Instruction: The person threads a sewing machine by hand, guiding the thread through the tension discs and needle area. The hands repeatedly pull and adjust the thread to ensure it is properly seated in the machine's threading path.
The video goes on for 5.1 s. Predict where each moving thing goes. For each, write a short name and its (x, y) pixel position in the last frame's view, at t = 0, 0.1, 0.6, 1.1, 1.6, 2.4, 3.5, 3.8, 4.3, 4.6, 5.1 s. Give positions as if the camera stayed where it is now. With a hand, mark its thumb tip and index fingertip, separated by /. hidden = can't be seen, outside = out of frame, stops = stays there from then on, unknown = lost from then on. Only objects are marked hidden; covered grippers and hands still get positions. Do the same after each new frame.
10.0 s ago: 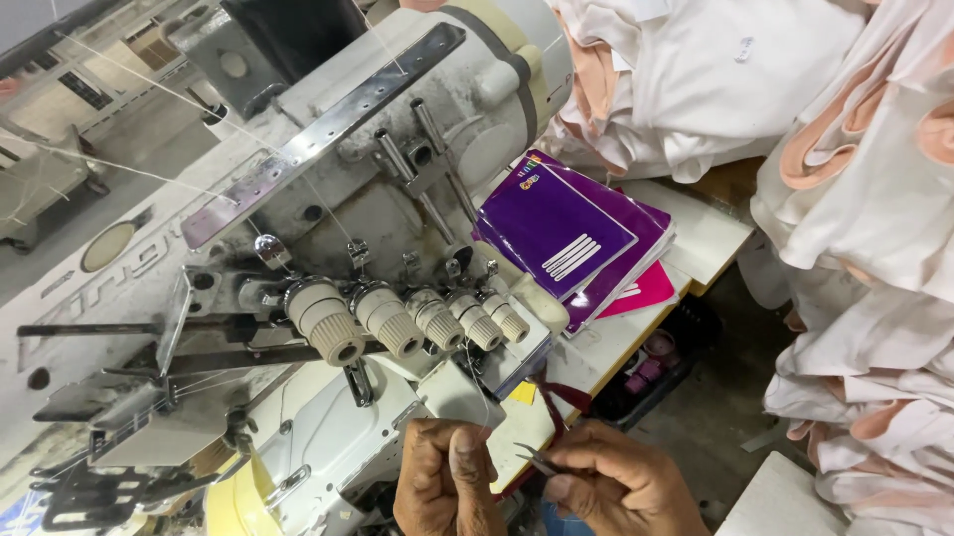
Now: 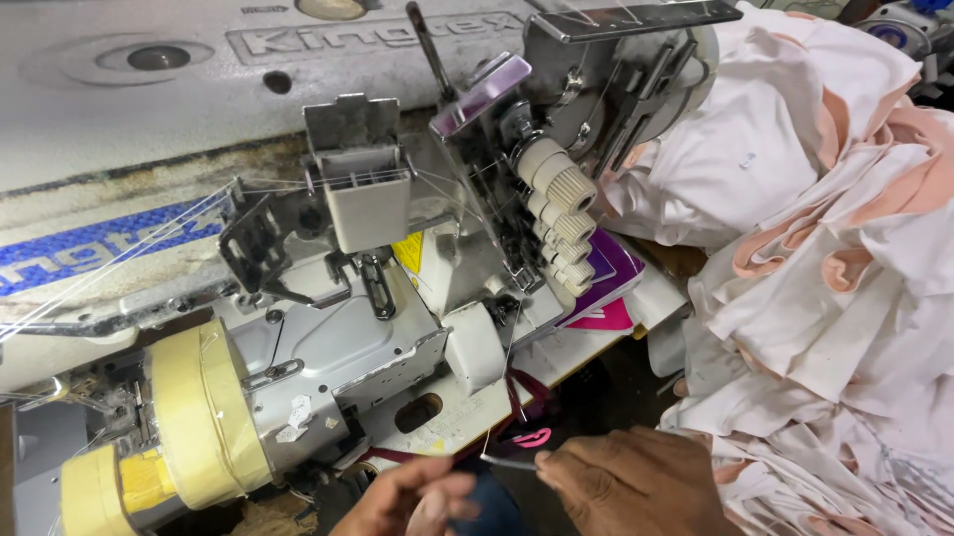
metal tweezers: (520, 465) (517, 490) (582, 333) (555, 313) (544, 306) (551, 308) (567, 298) (556, 302) (565, 305) stops
white sewing thread: (502, 390) (499, 388) (477, 341) (483, 335) (482, 331) (483, 337) (464, 333) (456, 331) stops
right hand: (540, 463)/(547, 460) (541, 480)/(539, 478) (582, 346)/(589, 326) (563, 330)/(559, 316) (555, 320)/(545, 315) (558, 323)/(553, 325) (587, 304)/(592, 317) (593, 327)/(580, 315) (592, 308)/(605, 352) (593, 313)/(605, 346) (590, 315)/(590, 316)

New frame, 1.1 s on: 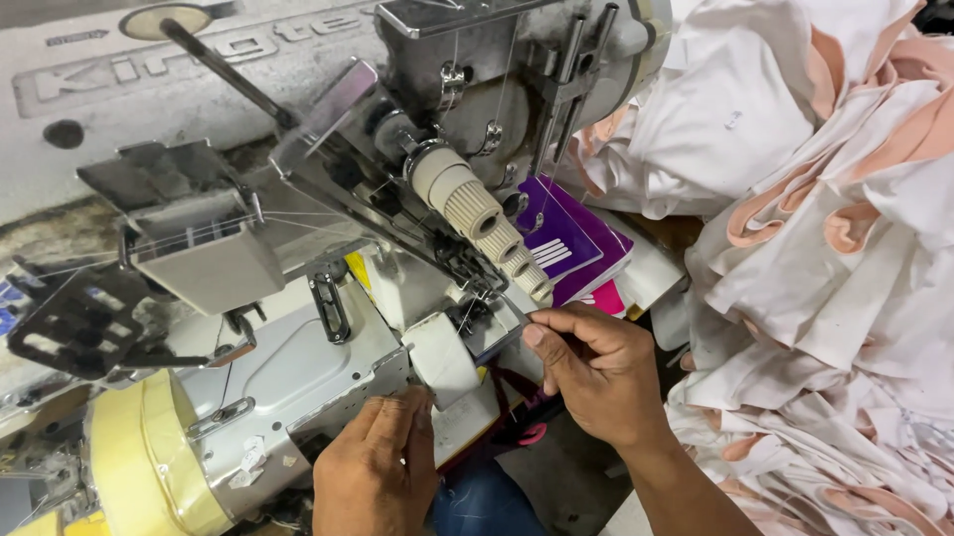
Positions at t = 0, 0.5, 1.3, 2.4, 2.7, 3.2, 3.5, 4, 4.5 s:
white sewing thread: (452, 345) (451, 341) (452, 347) (419, 353) (413, 350) stops
left hand: (418, 405)/(427, 396) (422, 403)/(425, 391) (424, 412)/(424, 401) (360, 402)/(373, 402) (351, 398)/(359, 395) (351, 401)/(352, 399) (344, 402)/(341, 401) (342, 404)/(342, 406) (351, 402)/(349, 403)
right hand: (532, 335)/(529, 319) (524, 324)/(516, 318) (523, 330)/(521, 331) (550, 309)/(555, 323) (561, 331)/(546, 319) (555, 313)/(571, 361) (556, 319)/(571, 354) (551, 322)/(552, 322) (560, 314)/(558, 315)

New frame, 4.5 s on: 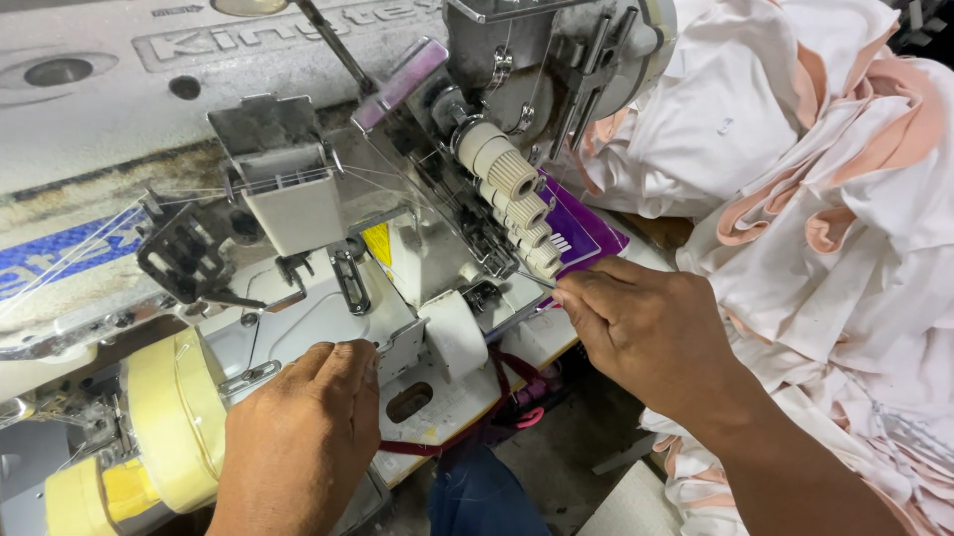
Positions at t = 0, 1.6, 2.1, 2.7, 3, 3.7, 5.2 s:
metal tweezers: (541, 281) (519, 394) (529, 364) (555, 398) (591, 416) (558, 337) (508, 404)
white sewing thread: (422, 320) (499, 352) (494, 350) (498, 343) (510, 341) (479, 354) (464, 354)
left hand: (367, 369)/(364, 371) (494, 503)/(520, 435) (454, 421)/(466, 422) (463, 425)/(434, 462) (477, 415)/(519, 353) (477, 384)/(470, 375) (426, 366)/(453, 399)
right hand: (565, 289)/(563, 291) (530, 403)/(507, 402) (501, 376)/(494, 379) (503, 382)/(498, 383) (528, 402)/(526, 398) (492, 345)/(497, 341) (513, 419)/(492, 396)

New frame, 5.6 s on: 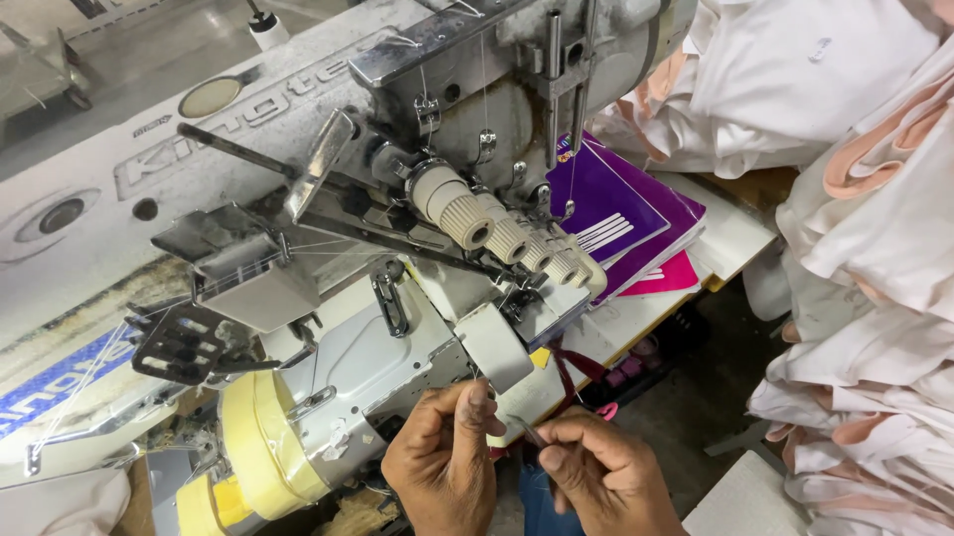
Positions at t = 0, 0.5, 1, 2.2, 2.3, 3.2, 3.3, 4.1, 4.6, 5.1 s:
metal tweezers: (534, 436) (537, 417) (536, 428) (533, 395) (550, 362) (557, 301) (555, 300) (558, 305) (557, 305) (564, 327)
white sewing thread: (489, 375) (496, 375) (490, 385) (490, 372) (513, 333) (514, 284) (511, 285) (513, 293) (514, 292) (517, 303)
left hand: (473, 389)/(488, 392) (489, 391)/(482, 386) (478, 400)/(501, 416) (456, 397)/(498, 413) (458, 402)/(497, 418) (495, 441)/(505, 465) (496, 440)/(506, 465) (499, 445)/(509, 470) (503, 446)/(512, 474) (500, 404)/(479, 376)
right hand: (545, 454)/(536, 439) (550, 444)/(544, 425) (551, 451)/(544, 428) (545, 412)/(537, 402) (560, 382)/(554, 376) (569, 320)/(569, 310) (572, 321)/(572, 312) (570, 320)/(573, 312) (569, 318)/(573, 312) (581, 345)/(583, 334)

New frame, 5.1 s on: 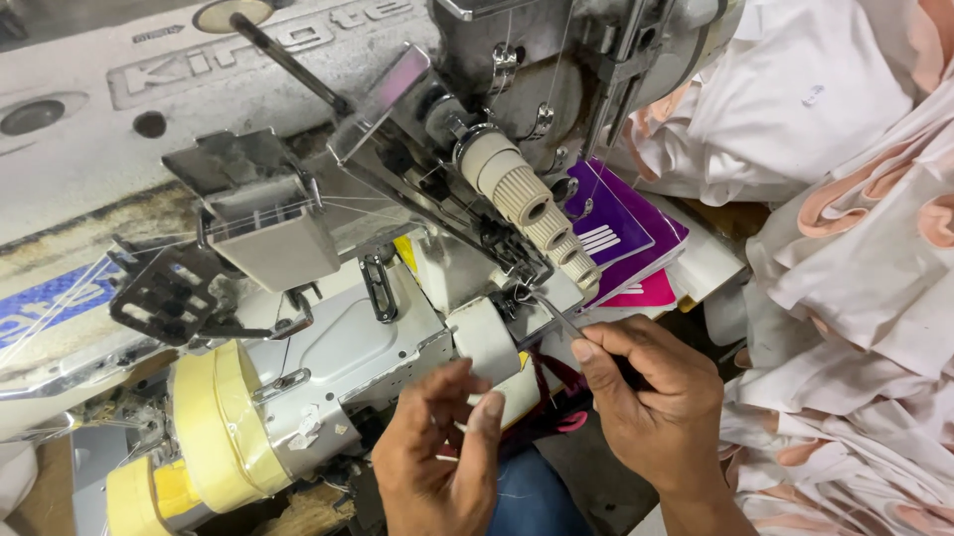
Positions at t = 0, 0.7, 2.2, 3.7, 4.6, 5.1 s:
metal tweezers: (566, 325) (567, 351) (556, 302) (530, 401) (543, 388) (535, 347)
white sewing thread: (520, 296) (530, 314) (519, 293) (521, 323) (511, 338) (515, 303)
left hand: (496, 398)/(475, 368) (530, 342)/(532, 339) (525, 396)/(522, 402) (509, 363)/(512, 374) (506, 360)/(508, 360) (500, 421)/(498, 408)
right hand: (583, 345)/(584, 334) (586, 368)/(586, 360) (569, 320)/(571, 307) (543, 418)/(537, 442) (562, 403)/(568, 384) (545, 374)/(544, 363)

